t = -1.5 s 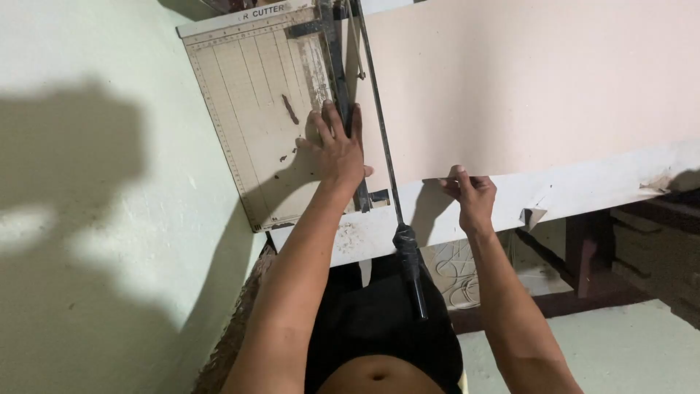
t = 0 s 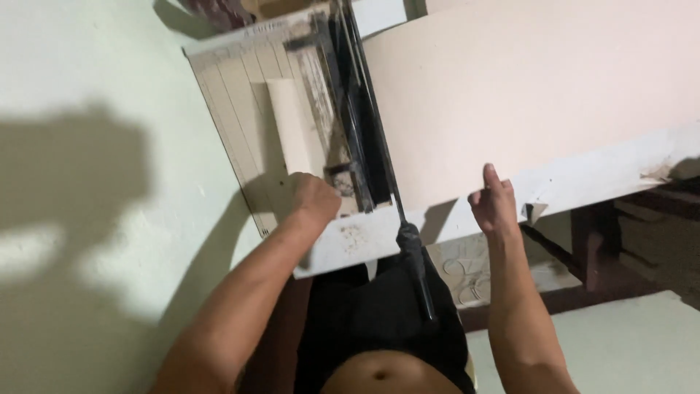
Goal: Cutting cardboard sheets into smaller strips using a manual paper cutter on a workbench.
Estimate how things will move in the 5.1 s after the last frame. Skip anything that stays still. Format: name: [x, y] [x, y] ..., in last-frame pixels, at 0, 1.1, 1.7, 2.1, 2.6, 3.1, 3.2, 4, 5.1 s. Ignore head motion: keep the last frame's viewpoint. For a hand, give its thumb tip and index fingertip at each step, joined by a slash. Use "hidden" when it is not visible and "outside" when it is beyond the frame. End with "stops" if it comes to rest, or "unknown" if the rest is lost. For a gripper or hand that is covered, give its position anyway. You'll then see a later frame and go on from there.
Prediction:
large beige cardboard sheet: [530, 96] [535, 85] [535, 85] [538, 80] [533, 87] [534, 87] [534, 87] [543, 80] [538, 83]
paper cutter blade arm with black handle: [406, 228] [397, 224] [404, 227] [404, 227] [404, 227] [404, 227] [400, 215] [405, 226] [397, 210]
cardboard strip: [293, 131] [248, 120] stops
cardboard strip: hidden hidden hidden [341, 134] [259, 122] stops
cardboard strip: hidden hidden hidden hidden hidden hidden hidden [304, 132] [275, 133]
left hand: [313, 204]/[309, 211] [365, 173]/[355, 116] [363, 161]/[366, 121] [345, 205]/[347, 212] [346, 170]/[345, 135] [365, 170]/[354, 114] [367, 173]/[358, 115] [331, 205]/[333, 212] [369, 174]/[357, 117]
right hand: [490, 167]/[493, 179] [393, 258]/[408, 219] [391, 275]/[424, 218] [480, 156]/[485, 168] [447, 175]/[443, 181] [374, 268]/[412, 216] [395, 251]/[406, 213] [478, 159]/[480, 172] [394, 235]/[403, 207]

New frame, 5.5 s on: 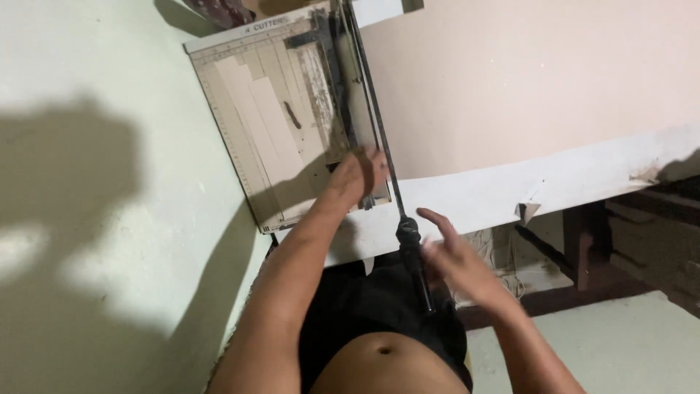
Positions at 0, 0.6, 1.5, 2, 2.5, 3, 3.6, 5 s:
large beige cardboard sheet: [525, 79] [529, 99] [511, 95] [522, 94] [522, 94] [522, 94] [533, 105] [521, 93]
paper cutter blade arm with black handle: [406, 223] [406, 223] [406, 223] [406, 223] [394, 214] [403, 224] stops
cardboard strip: [361, 115] [284, 121] [284, 123] [284, 123] [284, 123] [284, 123] hidden hidden
cardboard strip: hidden hidden hidden hidden [363, 124] [351, 124] [272, 111] hidden
left hand: [372, 166]/[367, 153] [308, 187]/[320, 172] [361, 164]/[353, 106] [364, 168]/[353, 101] [363, 166]/[355, 104] [371, 202]/[367, 207] [307, 133]/[257, 110] [364, 163]/[354, 103]
right hand: [419, 239]/[421, 207] [455, 180]/[458, 191] [438, 162]/[433, 175] [423, 180]/[428, 186] [390, 242]/[405, 206] [453, 185]/[457, 183] [483, 180]/[482, 189] [379, 256]/[414, 202]

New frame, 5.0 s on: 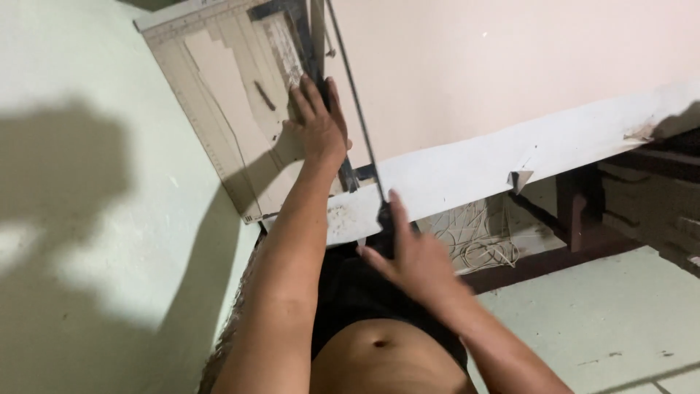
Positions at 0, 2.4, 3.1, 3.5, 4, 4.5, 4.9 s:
large beige cardboard sheet: [503, 60] [503, 60] [510, 58] [510, 52] [510, 52] [510, 52] [517, 67]
paper cutter blade arm with black handle: [386, 208] [386, 208] [386, 208] [386, 208] [385, 188] [391, 204] [391, 204]
cardboard strip: hidden [344, 90] [247, 97] [247, 97] [247, 97] [247, 97] hidden
cardboard strip: hidden hidden hidden hidden [344, 87] [335, 99] [247, 96]
left hand: [345, 144]/[329, 80] [362, 108]/[336, 85] [310, 148]/[311, 123] [350, 142]/[331, 81] [351, 142]/[333, 80] [359, 167]/[364, 165] [299, 166]/[309, 156]
right hand: [364, 243]/[399, 183] [393, 252]/[417, 197] [441, 149]/[447, 152] [422, 141]/[417, 160] [385, 220]/[392, 181] [450, 146]/[461, 146] [449, 149]/[455, 151]

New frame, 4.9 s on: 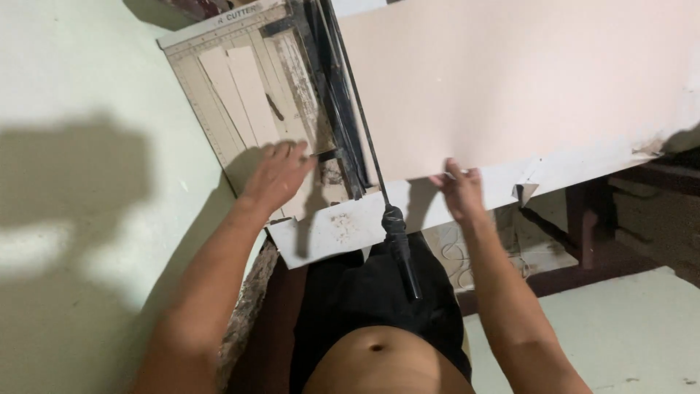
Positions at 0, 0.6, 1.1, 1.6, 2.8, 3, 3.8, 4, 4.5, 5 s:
large beige cardboard sheet: [514, 82] [494, 66] [494, 66] [494, 66] [494, 66] [494, 66] [494, 66] [503, 64] [478, 73] [482, 70]
paper cutter blade arm with black handle: [390, 212] [390, 212] [387, 198] [394, 212] [394, 212] [394, 212] [394, 212] [394, 212] [394, 212] [388, 206]
cardboard strip: hidden hidden [349, 100] [341, 115] [259, 105] [259, 105] [259, 105] hidden hidden hidden
cardboard strip: hidden hidden hidden hidden hidden hidden [339, 110] [280, 114] [232, 134] [232, 134]
left hand: [302, 174]/[313, 164] [358, 158]/[336, 91] [355, 154]/[338, 93] [370, 190]/[367, 198] [355, 149]/[334, 85] [354, 148]/[333, 85] [357, 182]/[359, 179] [306, 191]/[310, 195] [358, 154]/[340, 98] [357, 157]/[340, 94]
right hand: [451, 161]/[457, 163] [425, 151]/[418, 173] [385, 226]/[395, 190] [437, 160]/[443, 157] [412, 151]/[413, 173] [380, 226]/[407, 178] [444, 163]/[458, 155] [466, 133]/[470, 144] [438, 155]/[439, 154] [380, 229]/[393, 197]

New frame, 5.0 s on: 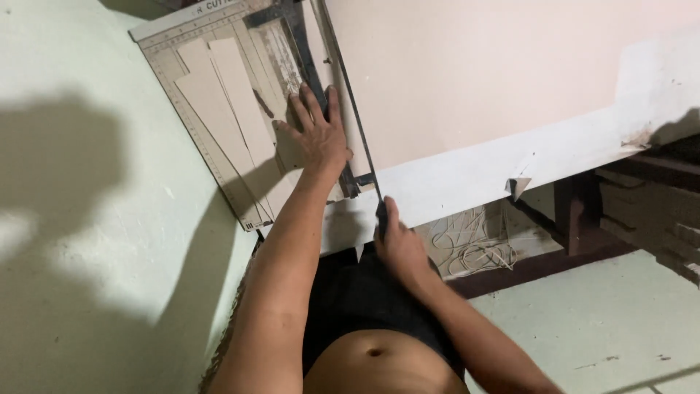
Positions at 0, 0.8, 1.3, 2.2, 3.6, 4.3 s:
large beige cardboard sheet: [476, 66] [476, 66] [478, 62] [477, 60] [479, 52] [582, 93]
cardboard strip: [346, 104] [277, 118] [232, 113] hidden hidden hidden
stack of cardboard strips: [230, 114] [230, 114] [229, 120] [232, 113] [232, 113] [244, 116]
left hand: [347, 155]/[328, 89] [318, 198]/[317, 203] [276, 135]/[208, 119] [348, 147]/[326, 86] [299, 197]/[299, 191] [254, 127]/[215, 113]
right hand: [374, 230]/[386, 196] [404, 226]/[414, 188] [462, 129]/[470, 142] [430, 142]/[428, 152] [480, 123]/[479, 130] outside

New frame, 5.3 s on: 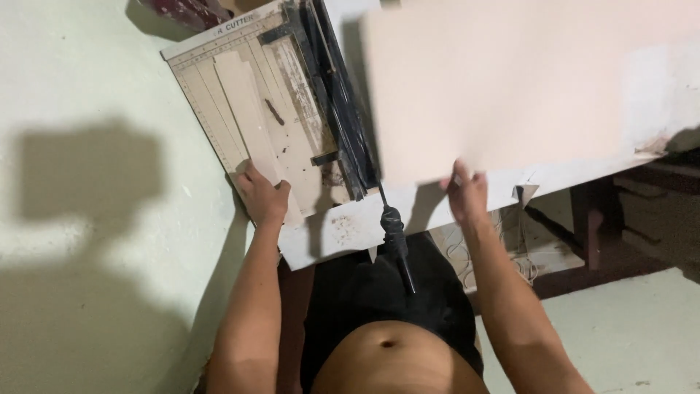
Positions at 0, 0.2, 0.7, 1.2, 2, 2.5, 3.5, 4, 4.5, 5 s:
large beige cardboard sheet: [498, 88] [471, 98] [457, 78] [453, 79] [451, 87] [451, 87] [453, 92] [448, 80] [448, 80] [453, 79]
cardboard strip: hidden hidden hidden hidden hidden [350, 114] [260, 126] [260, 126] [260, 126] hidden
cardboard strip: hidden hidden hidden hidden hidden hidden hidden [344, 114] [343, 116] [262, 118]
left hand: [283, 184]/[247, 164] [286, 180]/[245, 158] [361, 147]/[334, 87] [348, 151]/[333, 92] [348, 156]/[330, 95] [355, 146]/[358, 109] [359, 160]/[334, 96] [353, 157]/[336, 97] [378, 166]/[369, 177] [295, 141]/[263, 115]
right hand: [458, 162]/[471, 168] [439, 176]/[442, 179] [426, 146]/[424, 153] [416, 155]/[409, 165] [367, 239]/[396, 193] [377, 249]/[407, 201] [426, 150]/[420, 163] [383, 232]/[393, 195] [405, 222]/[419, 193] [458, 140]/[458, 149]

